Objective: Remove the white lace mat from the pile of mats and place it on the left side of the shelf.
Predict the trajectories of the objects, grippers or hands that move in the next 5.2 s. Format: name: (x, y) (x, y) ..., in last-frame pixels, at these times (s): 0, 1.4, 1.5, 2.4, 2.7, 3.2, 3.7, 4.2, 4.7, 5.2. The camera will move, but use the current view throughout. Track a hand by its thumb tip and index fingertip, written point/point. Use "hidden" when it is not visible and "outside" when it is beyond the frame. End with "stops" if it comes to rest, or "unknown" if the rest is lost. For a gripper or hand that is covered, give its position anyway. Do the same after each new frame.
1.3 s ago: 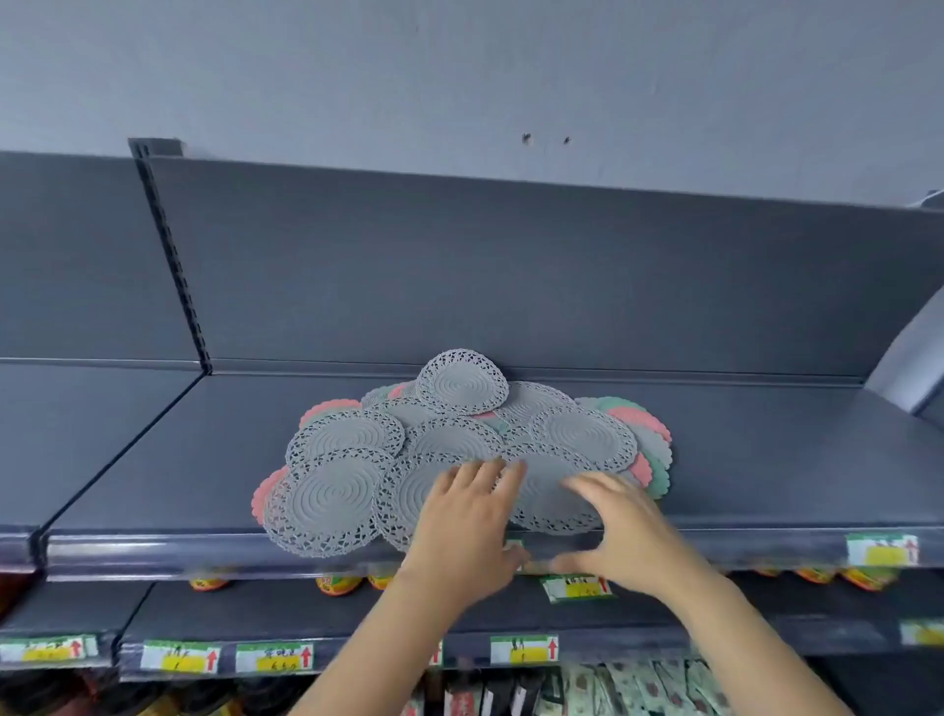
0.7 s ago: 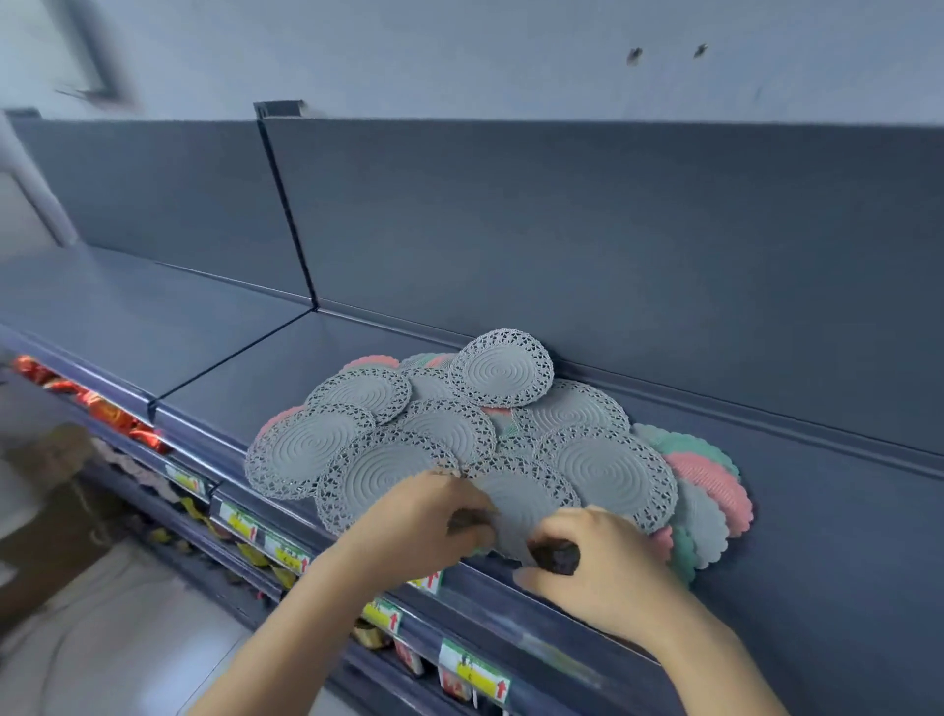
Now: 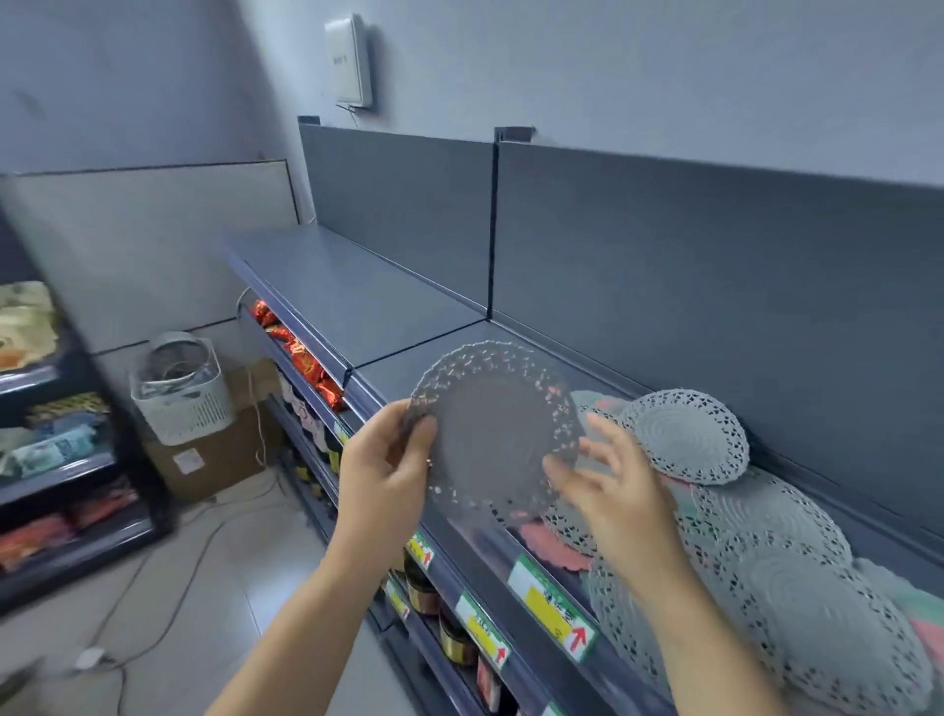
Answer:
white lace mat: (494, 430) (275, 241) (279, 238) (308, 247) stops
white lace mat: (649, 613) (649, 613) (649, 613) (649, 613) (649, 613) (649, 613) (622, 625) (558, 451) (301, 394) (229, 293)
left hand: (429, 420)/(446, 419) (258, 249)/(255, 234) (262, 243)/(262, 228) (316, 239)/(327, 225) (318, 267)/(343, 249) (363, 409)/(420, 382) (487, 463)/(481, 449) (494, 385)/(489, 384) (247, 352)/(235, 338) (186, 278)/(177, 259)
right hand: (544, 460)/(577, 411) (288, 225)/(295, 220) (294, 229)/(301, 225) (323, 256)/(346, 248) (327, 284)/(357, 274) (358, 424)/(409, 421) (481, 496)/(483, 505) (483, 437)/(539, 433) (248, 336)/(287, 319) (207, 257)/(227, 245)

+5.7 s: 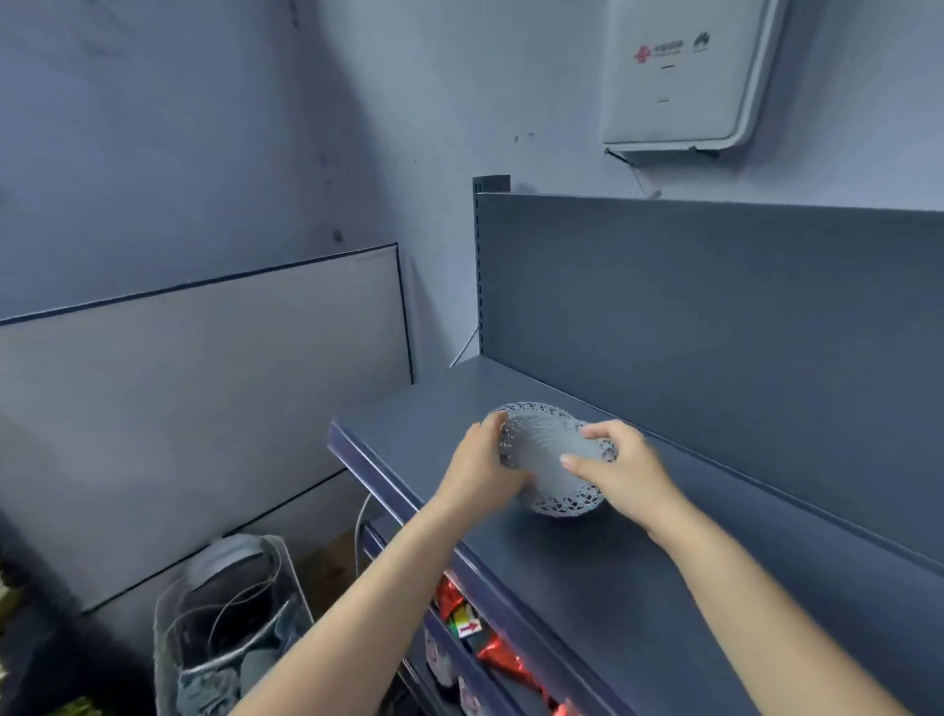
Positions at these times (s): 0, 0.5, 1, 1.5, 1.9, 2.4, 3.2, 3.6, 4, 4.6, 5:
white lace mat: (552, 459) (562, 453) (535, 429) stops
white lace mat: hidden hidden hidden hidden hidden hidden hidden hidden (588, 715) (542, 464) (549, 470)
left hand: (531, 478)/(505, 417) (537, 429)/(530, 419) outside unknown

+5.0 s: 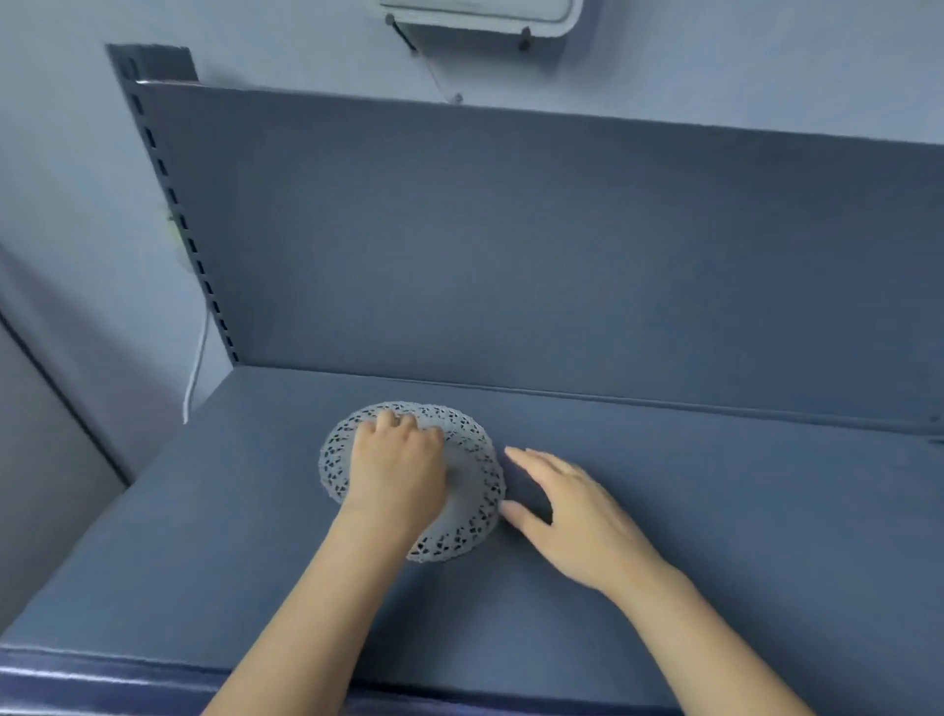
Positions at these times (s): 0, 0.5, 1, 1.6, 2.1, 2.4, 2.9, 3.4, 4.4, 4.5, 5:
white lace mat: outside outside outside outside outside outside outside outside (447, 443) stops
left hand: (439, 451)/(435, 433) outside outside outside outside outside outside outside (428, 453)/(396, 432) (428, 448)/(400, 428) (861, 583)/(841, 514)
right hand: (504, 491)/(505, 436) outside outside outside outside outside outside outside (474, 467)/(466, 426) (477, 469)/(473, 425) (931, 591)/(934, 521)

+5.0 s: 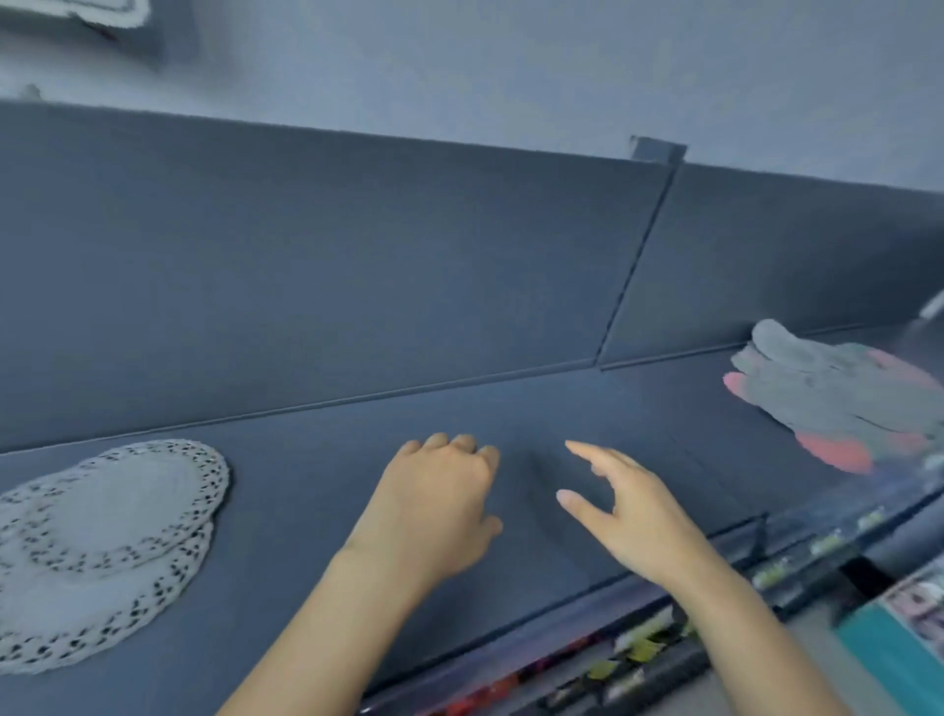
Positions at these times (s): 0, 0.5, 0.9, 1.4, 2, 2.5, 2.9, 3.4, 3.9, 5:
white lace mat: (785, 345) (785, 345) (785, 345) (772, 348) (836, 326) (825, 364) (832, 358) (819, 475) (574, 655) (157, 530)
white lace mat: (906, 396) (906, 396) (906, 396) (906, 396) (906, 396) (922, 340) (878, 371) hidden hidden hidden
left hand: (508, 501)/(497, 450) outside/(937, 442) (862, 380)/(844, 364) (828, 363)/(804, 346) (876, 302)/(872, 305) (863, 358)/(864, 358) (870, 363)/(849, 354) (893, 470)/(857, 453) (627, 697)/outside (235, 466)/(240, 432)
right hand: (560, 487)/(562, 433) outside outside (867, 371)/(852, 353) (871, 372)/(866, 364) (899, 308)/(895, 302) (874, 341)/(852, 337) (856, 435)/(816, 413) (631, 548)/(592, 527) (265, 471)/(276, 465)

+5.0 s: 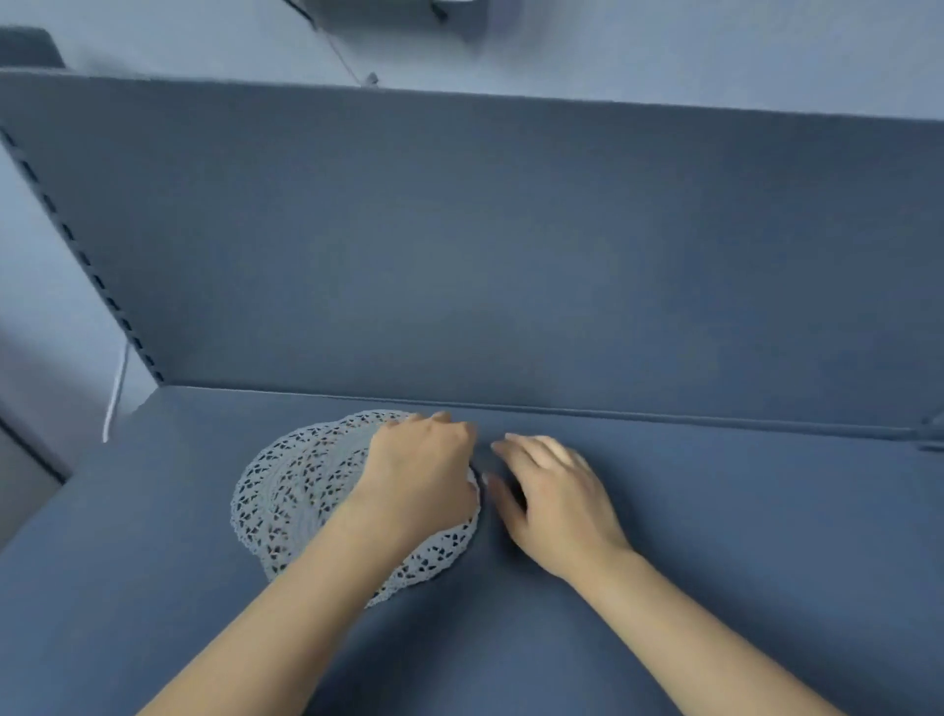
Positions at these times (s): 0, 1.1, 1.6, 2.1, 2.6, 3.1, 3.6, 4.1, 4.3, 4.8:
white lace mat: (398, 509) hidden hidden (417, 508) (417, 508) (417, 508) (417, 508) hidden hidden hidden
white lace mat: hidden outside outside outside outside hidden outside (371, 494) (366, 499) (367, 488)
left hand: (470, 469)/(474, 431) outside outside outside unknown
right hand: (495, 481)/(498, 470) outside outside outside outside outside (716, 676)/(696, 645) (407, 492)/(407, 473) (414, 491)/(418, 478) (858, 570)/(855, 535)

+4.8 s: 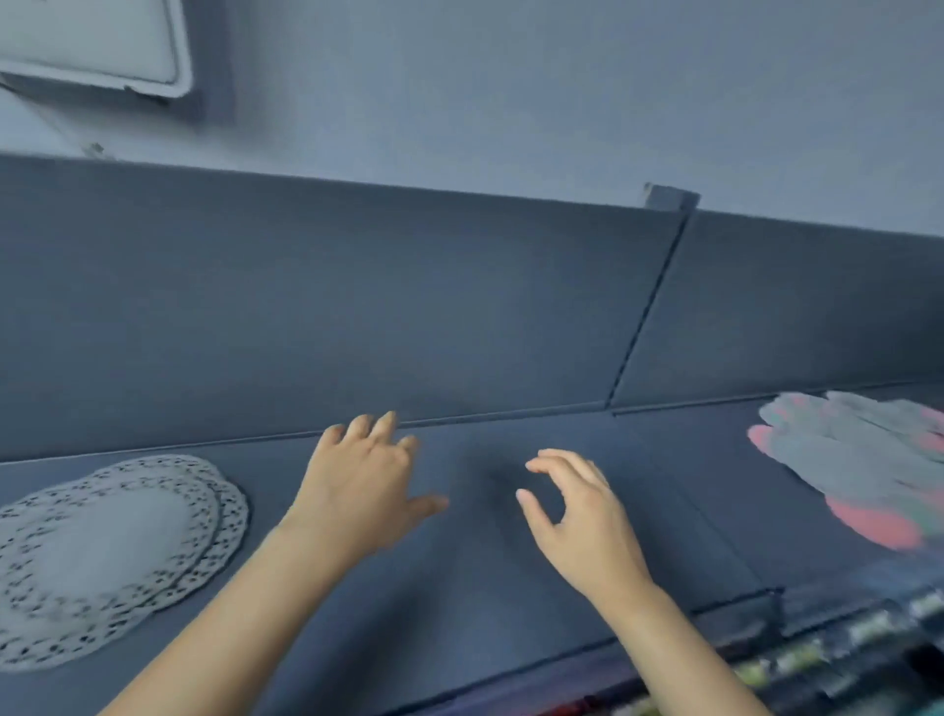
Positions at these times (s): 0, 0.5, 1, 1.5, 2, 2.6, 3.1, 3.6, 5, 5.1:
white lace mat: (827, 462) (827, 462) (822, 467) (823, 440) (822, 501) outside (137, 643) (147, 584) hidden hidden
left hand: (460, 491)/(422, 437) outside/(930, 538) (908, 505)/(862, 473) (856, 428)/(839, 439) (908, 473)/(907, 457) outside (140, 680)/outside (36, 556)/(42, 557) (882, 468)/(857, 439) (890, 451)/(865, 425)
right hand: (522, 493)/(523, 470) outside outside/(926, 462) (851, 443)/(829, 437) (851, 478)/(849, 457) outside/(570, 709) (118, 638)/(124, 526) (145, 538)/(113, 521) (931, 510)/(914, 478) (937, 493)/(919, 463)

